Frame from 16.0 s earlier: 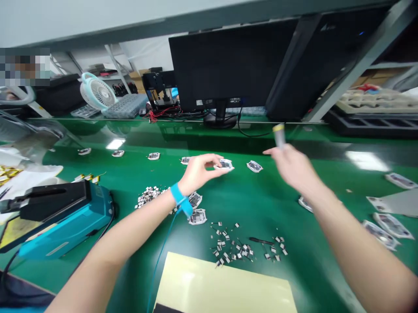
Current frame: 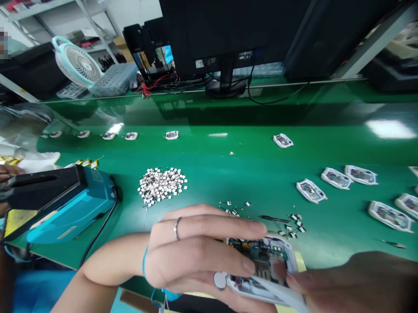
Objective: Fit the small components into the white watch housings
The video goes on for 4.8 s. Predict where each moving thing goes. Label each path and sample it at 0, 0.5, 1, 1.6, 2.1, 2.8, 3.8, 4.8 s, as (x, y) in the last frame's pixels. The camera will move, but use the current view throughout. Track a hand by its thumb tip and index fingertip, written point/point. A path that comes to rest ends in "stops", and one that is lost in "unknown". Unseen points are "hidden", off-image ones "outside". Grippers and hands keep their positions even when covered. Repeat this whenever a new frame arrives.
white watch housing: (261, 265) (231, 128) (217, 135) (206, 141) stops
white watch housing: (283, 141) (283, 141) (283, 141) (283, 141) (283, 141) (265, 137) (276, 208) (283, 204)
silver tweezers: hidden (224, 207) (201, 207) (180, 207) stops
black pry tool: (274, 219) (274, 219) (274, 219) (270, 212) (295, 228) (268, 123) hidden (305, 207)
left hand: (261, 301)/(251, 271) (233, 138)/(225, 137) (235, 150)/(242, 147) (241, 192)/(243, 196) (191, 223)/(199, 234) (234, 189)/(244, 193) (266, 216)/(267, 219) (274, 209)/(275, 213)

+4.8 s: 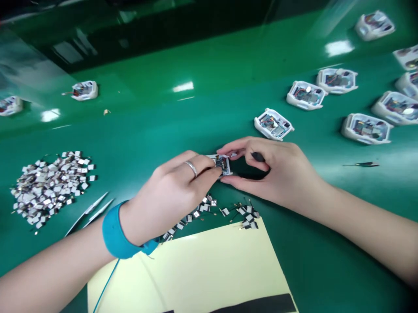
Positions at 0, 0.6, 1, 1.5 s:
white watch housing: (219, 165) (227, 168) stops
black pry tool: (257, 156) (257, 156) (257, 156) (284, 138)
right hand: (225, 178)/(235, 171) (227, 177)/(231, 165) (228, 177)/(231, 165) (268, 144)/(254, 156)

